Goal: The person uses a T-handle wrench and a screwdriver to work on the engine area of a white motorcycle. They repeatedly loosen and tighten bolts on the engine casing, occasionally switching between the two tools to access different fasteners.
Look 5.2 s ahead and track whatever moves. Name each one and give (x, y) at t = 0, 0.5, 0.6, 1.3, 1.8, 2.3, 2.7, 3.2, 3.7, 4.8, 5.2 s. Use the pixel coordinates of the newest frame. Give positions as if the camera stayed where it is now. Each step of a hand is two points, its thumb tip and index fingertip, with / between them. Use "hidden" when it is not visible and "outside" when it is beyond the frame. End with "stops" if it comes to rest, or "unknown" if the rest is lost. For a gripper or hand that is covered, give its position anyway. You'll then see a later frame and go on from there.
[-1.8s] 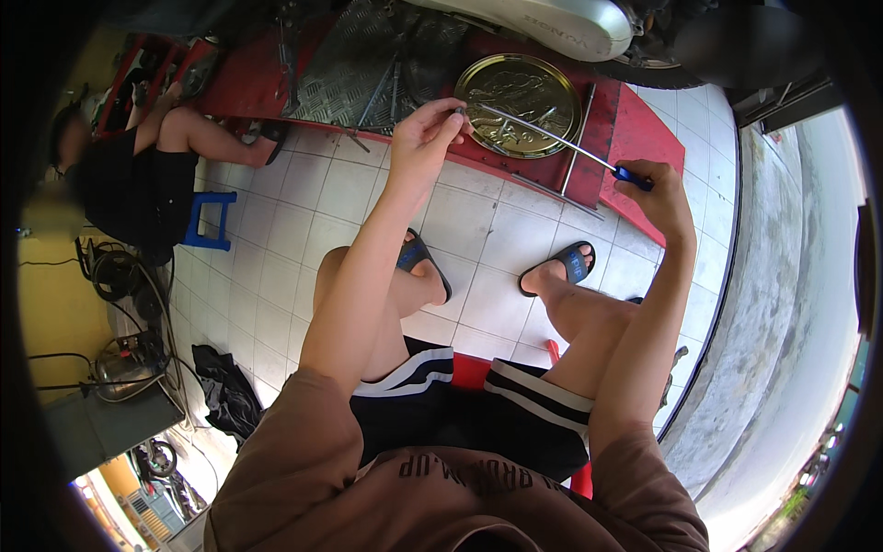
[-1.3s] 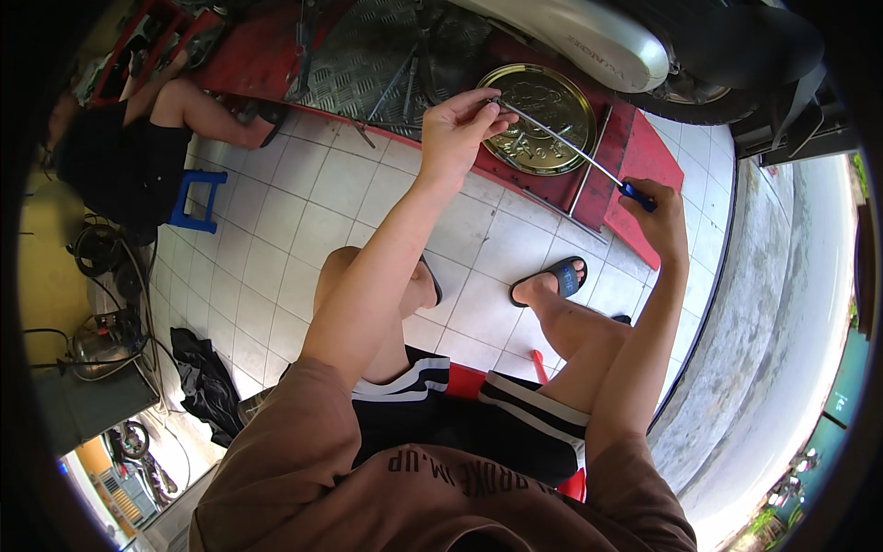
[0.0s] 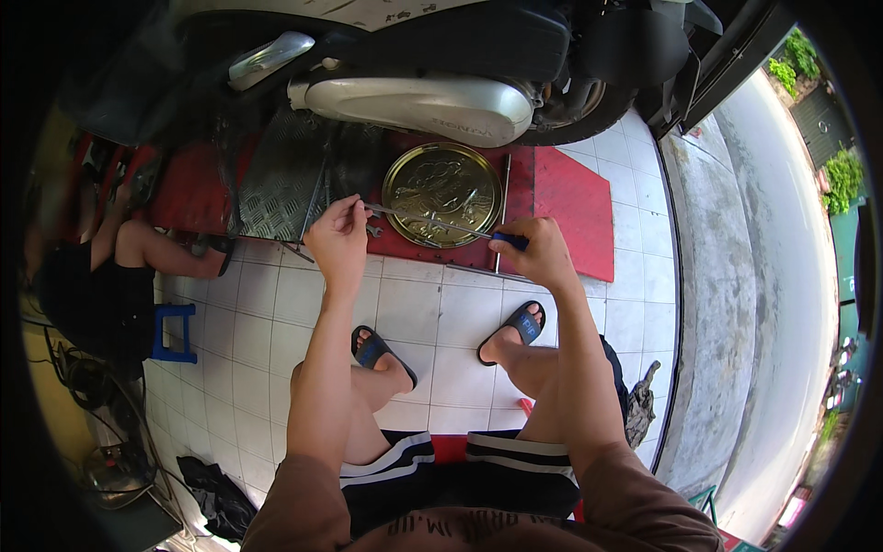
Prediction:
blue-handled screwdriver: (466, 230) (405, 277) (411, 276) (554, 188) (562, 179) (587, 153) (583, 128) (581, 139) (591, 129) (588, 134) (598, 132)
small metal screw: (364, 206) (327, 196) hidden hidden hidden hidden hidden hidden hidden hidden hidden
left hand: (359, 205)/(359, 198) (352, 209)/(325, 185) (378, 181)/(352, 145) (558, 85)/(555, 15) (556, 75)/(547, 14) (537, 96)/(510, 123) (507, 222)/(569, 275) (535, 259)/(531, 236) (535, 265)/(593, 230) (576, 264)/(574, 225) (583, 269)/(564, 235)
right hand: (496, 246)/(499, 232) (429, 306)/(427, 291) (422, 312)/(418, 298) (543, 224)/(545, 212) (553, 213)/(550, 200) (609, 185)/(555, 153) (598, 161)/(528, 108) (569, 148)/(506, 155) (586, 140)/(533, 147) (589, 131)/(530, 139) (604, 139)/(549, 137)

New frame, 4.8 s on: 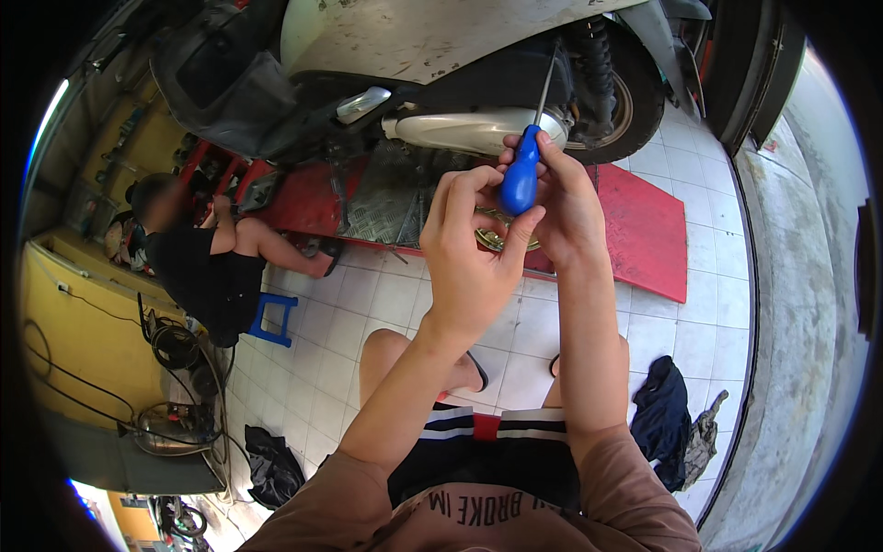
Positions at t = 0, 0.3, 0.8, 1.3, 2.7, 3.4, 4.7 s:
blue-handled screwdriver: (534, 128) (543, 126) (550, 124) (548, 129) (550, 122) (534, 121) (550, 120)
left hand: (533, 211)/(512, 179) (542, 216)/(518, 191) (547, 211)/(530, 177) (558, 212)/(530, 176) (553, 201)/(533, 174) (523, 190)/(520, 182) (497, 176)/(563, 194)
right hand: (547, 128)/(514, 141) (558, 131)/(524, 137) (566, 134)/(538, 136) (565, 129)/(532, 135) (571, 134)/(538, 135) (554, 139)/(519, 131) (569, 132)/(529, 125)

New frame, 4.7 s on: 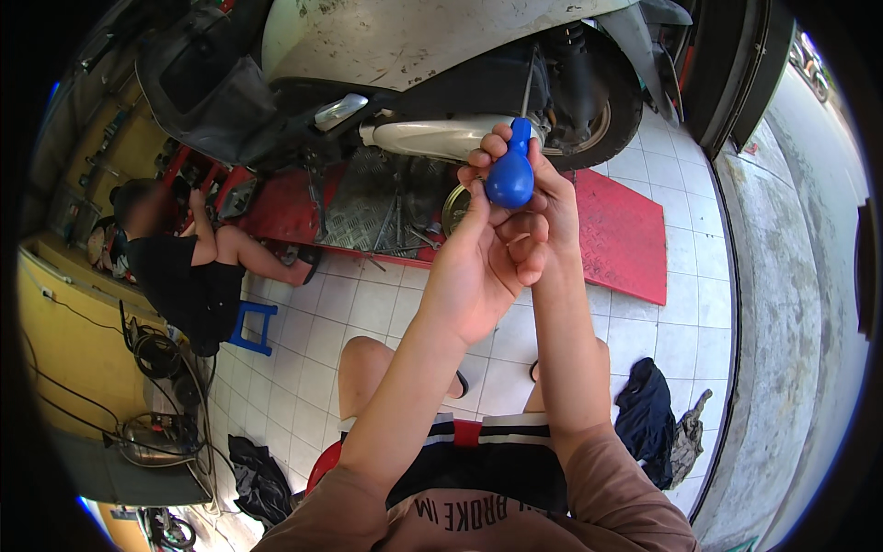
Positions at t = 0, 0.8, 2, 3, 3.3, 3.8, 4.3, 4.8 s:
blue-handled screwdriver: (521, 124) (513, 121) (521, 129) (554, 133) (520, 109) (529, 126) (519, 129) (513, 154)
left hand: (468, 181)/(534, 199) (507, 204)/(492, 163) (527, 199)/(503, 186) (528, 185)/(580, 197) (467, 146)/(522, 183) (544, 192)/(527, 215) (501, 202)/(504, 177) (514, 230)/(502, 197)
right hand: (541, 137)/(501, 130) (515, 133)/(494, 159) (525, 133)/(492, 151) (557, 146)/(511, 119) (536, 133)/(499, 131) (539, 130)/(514, 147) (520, 140)/(519, 144) (505, 170)/(497, 162)

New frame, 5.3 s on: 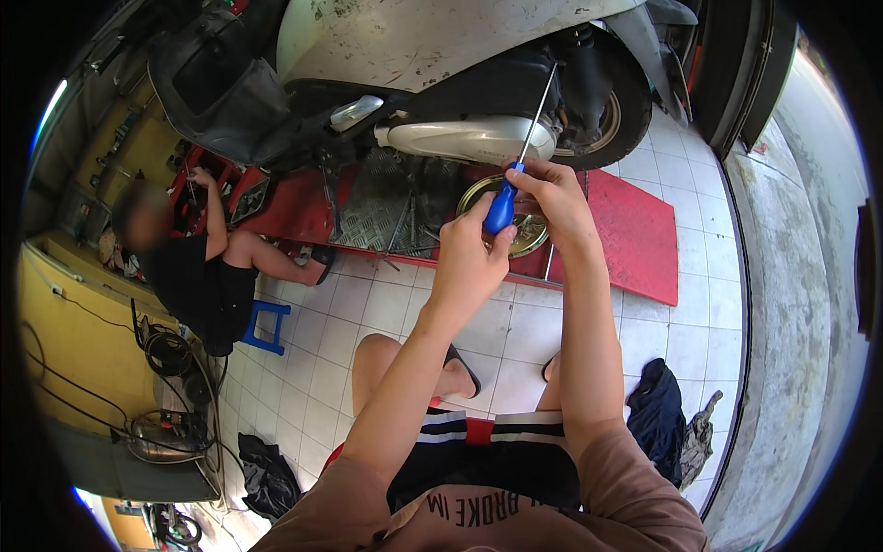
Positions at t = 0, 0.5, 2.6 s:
blue-handled screwdriver: (521, 159) (522, 157) (539, 133)
left hand: (508, 228)/(496, 194) (513, 229)/(501, 197) (545, 183)/(552, 219)
right hand: (510, 175)/(505, 169) (511, 175)/(507, 168) (547, 143)/(524, 153)

